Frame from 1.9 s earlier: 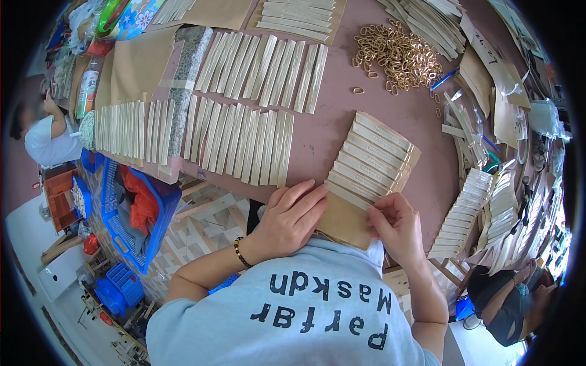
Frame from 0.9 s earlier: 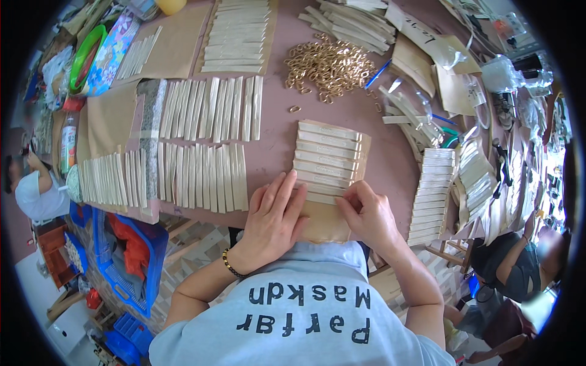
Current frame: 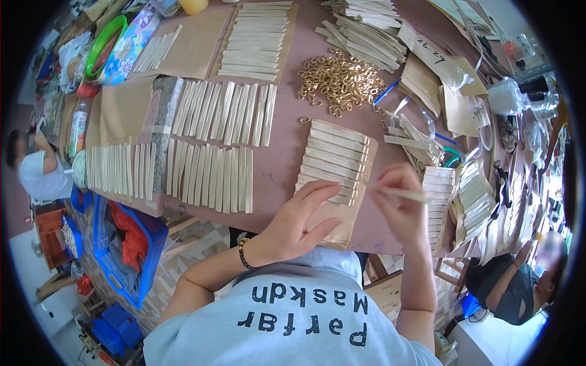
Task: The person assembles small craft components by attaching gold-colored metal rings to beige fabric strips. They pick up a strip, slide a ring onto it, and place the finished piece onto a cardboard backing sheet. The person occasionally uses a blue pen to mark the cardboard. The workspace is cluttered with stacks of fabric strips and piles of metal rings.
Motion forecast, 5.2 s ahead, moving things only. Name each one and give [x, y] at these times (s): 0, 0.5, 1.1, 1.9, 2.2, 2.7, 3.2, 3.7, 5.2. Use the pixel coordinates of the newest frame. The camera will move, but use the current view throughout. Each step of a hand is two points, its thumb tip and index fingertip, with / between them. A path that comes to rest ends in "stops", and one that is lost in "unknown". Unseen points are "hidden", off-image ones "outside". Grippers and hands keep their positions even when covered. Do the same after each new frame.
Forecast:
beige fabric strip: [400, 193] [331, 204] [321, 205] [318, 205] [317, 204] stops
beige fabric strip: hidden hidden hidden hidden hidden hidden hidden [414, 146] [319, 213]
left hand: [333, 224]/[337, 194] [299, 242]/[300, 227] [303, 248]/[299, 228] [304, 242]/[298, 228] [304, 240]/[297, 230] [306, 240]/[298, 229] [303, 239]/[296, 230] [301, 240]/[296, 229] [295, 244]/[295, 225]
right hand: [371, 193]/[380, 185] [338, 220]/[336, 216] [339, 215]/[338, 210] [339, 211]/[340, 211] [338, 209]/[338, 209] [347, 209]/[353, 206] [347, 207]/[358, 203] [421, 153]/[425, 147] [335, 218]/[335, 218]

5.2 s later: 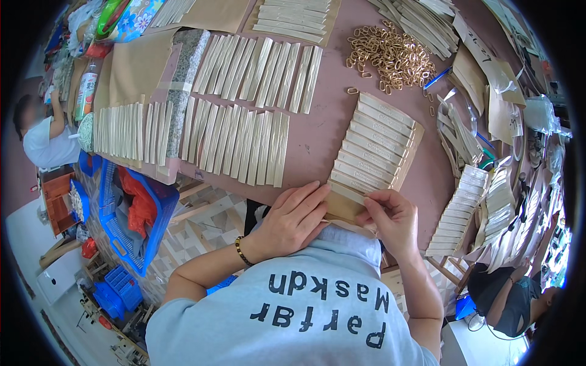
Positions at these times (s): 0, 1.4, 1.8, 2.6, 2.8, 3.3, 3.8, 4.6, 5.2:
beige fabric strip: hidden [438, 163] [429, 183] [347, 200] [341, 198] [338, 196] [348, 201] [344, 197] [341, 204]
small bunch of beige fabric strips: hidden [449, 156] [387, 186] [333, 236] [333, 234] [332, 232] [336, 228] [325, 232] [318, 187]
left hand: [321, 225]/[324, 205] [354, 222]/[362, 191] [381, 209]/[386, 196] [316, 235]/[323, 226] [314, 237]/[320, 224] [313, 235]/[319, 222] [314, 233]/[318, 220] [302, 232]/[308, 223] [299, 206]/[310, 200]
right hand: [367, 202]/[367, 201] [444, 166]/[450, 153] [422, 193]/[417, 183] [359, 211]/[358, 210] [350, 205]/[351, 205] [348, 201]/[348, 203] [366, 211]/[368, 207] [354, 227]/[347, 211] [341, 237]/[335, 225]

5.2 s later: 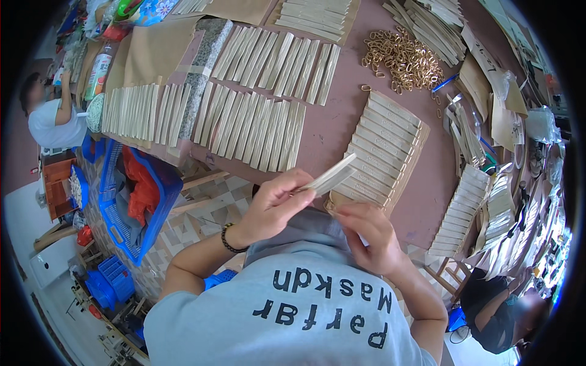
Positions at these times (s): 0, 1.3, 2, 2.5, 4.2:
small bunch of beige fabric strips: [328, 178] [447, 125] stops
beige fabric strip: hidden [385, 188] [344, 208] [343, 209] [367, 227]
left hand: [309, 195]/[320, 191] [329, 217]/[340, 205] [313, 222]/[327, 206] [311, 222]/[327, 206] [346, 226]/[361, 213]
right hand: [348, 230]/[343, 216] [392, 200]/[392, 195] [354, 204]/[352, 208] [355, 205]/[355, 208] [378, 213]/[379, 216]

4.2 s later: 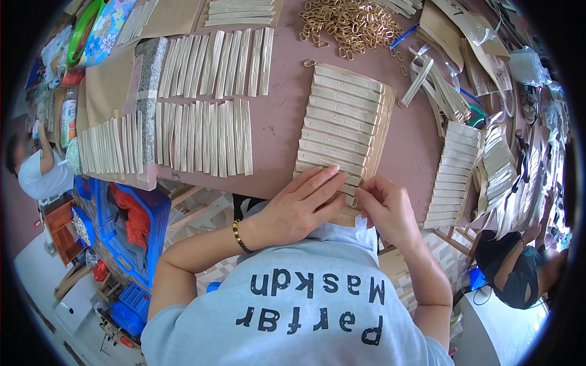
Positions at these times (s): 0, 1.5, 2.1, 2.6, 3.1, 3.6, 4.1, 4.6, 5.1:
blue pen: [403, 37] [403, 37] [403, 37] [403, 37] [403, 37] [393, 32] [387, 30] [435, 163] [404, 161]
left hand: [325, 214]/[339, 197] [333, 216]/[335, 190] [355, 184]/[354, 148] [358, 172]/[355, 136] [370, 140]/[359, 110] [375, 185]/[375, 131] [378, 193]/[373, 131] [369, 186]/[364, 131] [370, 183]/[365, 130]
right hand: [358, 193]/[361, 196] [377, 185]/[380, 182] [377, 182]/[381, 180] [378, 179]/[381, 176] [412, 102]/[413, 94] [410, 37]/[395, 19] [399, 40]/[394, 24] [421, 143]/[411, 140] [384, 146]/[384, 144]

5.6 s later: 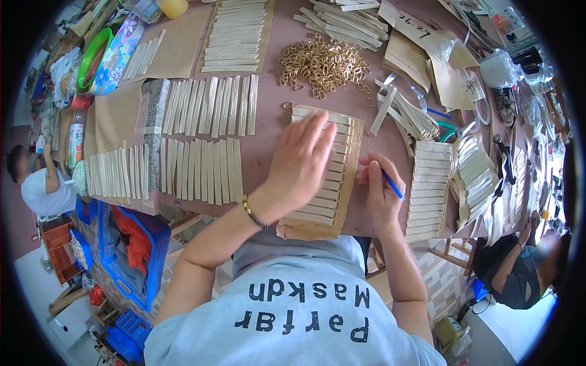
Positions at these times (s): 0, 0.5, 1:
blue pen: [388, 180] [344, 140] [350, 141]
left hand: [327, 153]/[331, 125] [318, 124]/[325, 112] [315, 130]/[320, 124]
right hand: [368, 164]/[366, 157] [340, 137]/[342, 112] [344, 139]/[343, 117]

